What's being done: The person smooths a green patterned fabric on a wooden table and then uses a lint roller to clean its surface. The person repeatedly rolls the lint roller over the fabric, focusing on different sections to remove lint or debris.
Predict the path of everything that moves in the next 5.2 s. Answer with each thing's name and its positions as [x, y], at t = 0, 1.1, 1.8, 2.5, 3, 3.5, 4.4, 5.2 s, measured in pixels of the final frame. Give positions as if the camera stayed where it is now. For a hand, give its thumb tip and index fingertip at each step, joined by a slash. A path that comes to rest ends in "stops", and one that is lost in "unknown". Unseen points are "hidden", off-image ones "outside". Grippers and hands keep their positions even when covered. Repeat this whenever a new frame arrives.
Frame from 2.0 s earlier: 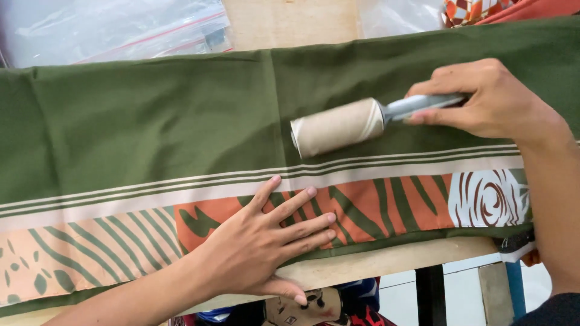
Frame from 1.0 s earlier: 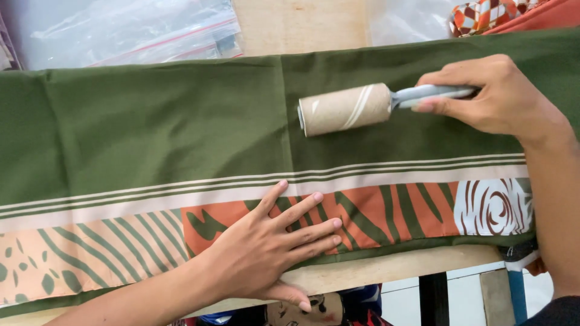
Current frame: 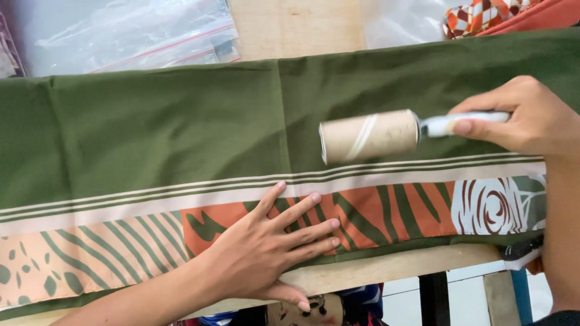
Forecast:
lint roller with white handle: [397, 131] [378, 72] [364, 92] [369, 108] [368, 53] [362, 68] [371, 106] [414, 132]
left hand: [308, 311]/[341, 240] [308, 314]/[339, 243] [308, 312]/[340, 241] [350, 225]/[362, 218] [355, 246]/[385, 214] [357, 246]/[385, 217] stops
right hand: [457, 127]/[451, 127] [432, 72]/[443, 95] [412, 91]/[420, 99] [420, 109]/[424, 111] [408, 63]/[419, 75] [407, 64]/[436, 99] [418, 95]/[430, 112] [463, 112]/[473, 121]

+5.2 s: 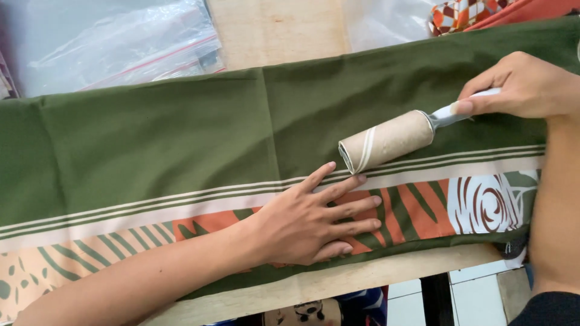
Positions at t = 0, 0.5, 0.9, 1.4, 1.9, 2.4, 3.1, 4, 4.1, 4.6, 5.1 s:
lint roller with white handle: [410, 131] [406, 84] [398, 43] [383, 37] [368, 40] [401, 92] [395, 37] [444, 174] [437, 147] [430, 157] [435, 190]
left hand: [352, 250]/[380, 223] [353, 252]/[384, 232] [354, 254]/[387, 234] [356, 258]/[387, 239] [356, 256]/[385, 238] [355, 257]/[386, 236] [355, 258]/[382, 234] [320, 169]/[310, 104] [319, 169]/[312, 106] [320, 171]/[316, 106] [332, 106]/[311, 107]
right hand: [458, 109]/[469, 117] [462, 72]/[472, 89] [449, 45]/[472, 78] [429, 49]/[442, 68] [415, 54]/[424, 64] [453, 80]/[463, 89] [448, 42]/[458, 50] [504, 150]/[499, 156] [500, 128]/[498, 140] [494, 137]/[490, 149] [488, 164]/[489, 173]

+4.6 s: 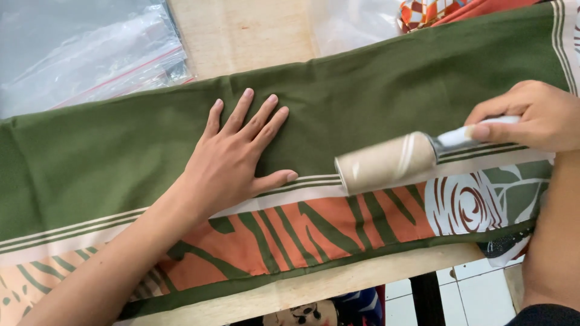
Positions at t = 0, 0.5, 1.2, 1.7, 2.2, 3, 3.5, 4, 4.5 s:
lint roller with white handle: [412, 154] [418, 188] [426, 123] [425, 151] [446, 189] [413, 118] [397, 103] [402, 104] [409, 116]
left hand: [294, 175]/[285, 109] [302, 109]/[281, 111] [313, 121]/[325, 78] [315, 122]/[320, 75] [316, 123]/[314, 70] [280, 102]/[288, 67] [275, 109]/[282, 70] [275, 107]/[279, 67] [275, 106]/[278, 66]
right hand: [474, 131]/[472, 143] [467, 159]/[471, 168] [491, 108]/[496, 121] [487, 128]/[486, 131] [515, 159]/[504, 153] [472, 116]/[479, 133] [458, 100]/[470, 130] [467, 112]/[481, 150] [470, 126]/[472, 125]

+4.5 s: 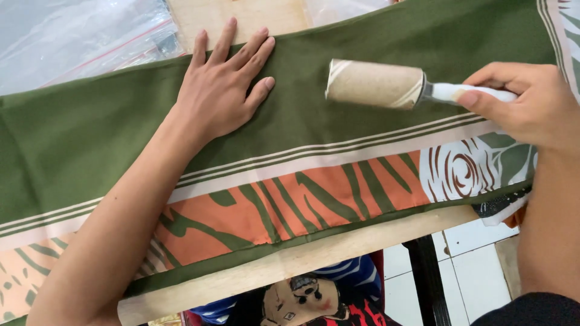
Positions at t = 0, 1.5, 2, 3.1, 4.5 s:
lint roller with white handle: [402, 88] [384, 211] [369, 199] [361, 221] [322, 98]
left hand: [270, 80]/[271, 38] [270, 80]/[270, 37] [271, 80]/[271, 38] [252, 262]/[238, 198] [286, 299]/[297, 235]
right hand: [462, 94]/[464, 93] [436, 183]/[431, 191] [423, 182]/[433, 196] [402, 198]/[406, 204] [369, 74]/[392, 104]

